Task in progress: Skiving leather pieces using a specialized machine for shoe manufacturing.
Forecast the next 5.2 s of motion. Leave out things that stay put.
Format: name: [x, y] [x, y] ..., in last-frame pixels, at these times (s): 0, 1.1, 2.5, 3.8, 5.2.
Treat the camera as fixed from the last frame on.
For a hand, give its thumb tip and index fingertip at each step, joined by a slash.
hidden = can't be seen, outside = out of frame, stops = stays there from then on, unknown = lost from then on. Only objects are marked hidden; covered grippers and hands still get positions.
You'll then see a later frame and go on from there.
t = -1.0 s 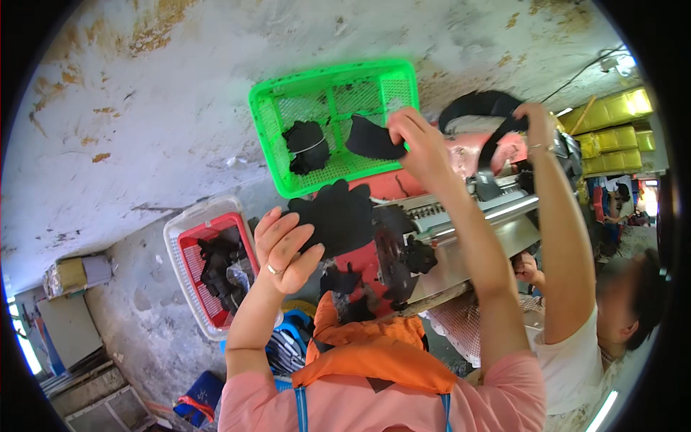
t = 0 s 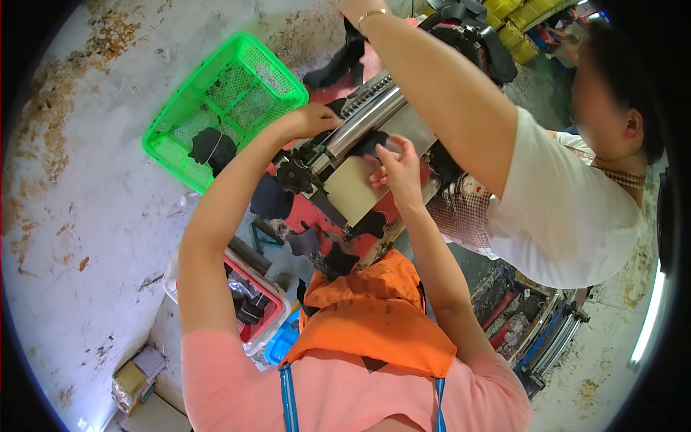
small black leather piece: [339, 260] [330, 264] [394, 250] [354, 138] [265, 111]
small black leather piece: [306, 241] hidden [338, 254] hidden hidden
left hand: [336, 125]/[332, 123] [289, 257]/[288, 244] [321, 260]/[321, 257] [328, 118]/[328, 116] [251, 116]/[249, 96]
right hand: [382, 145]/[388, 141] [330, 259]/[327, 254] [403, 245]/[402, 237] [392, 160]/[397, 151] [383, 150]/[383, 144]

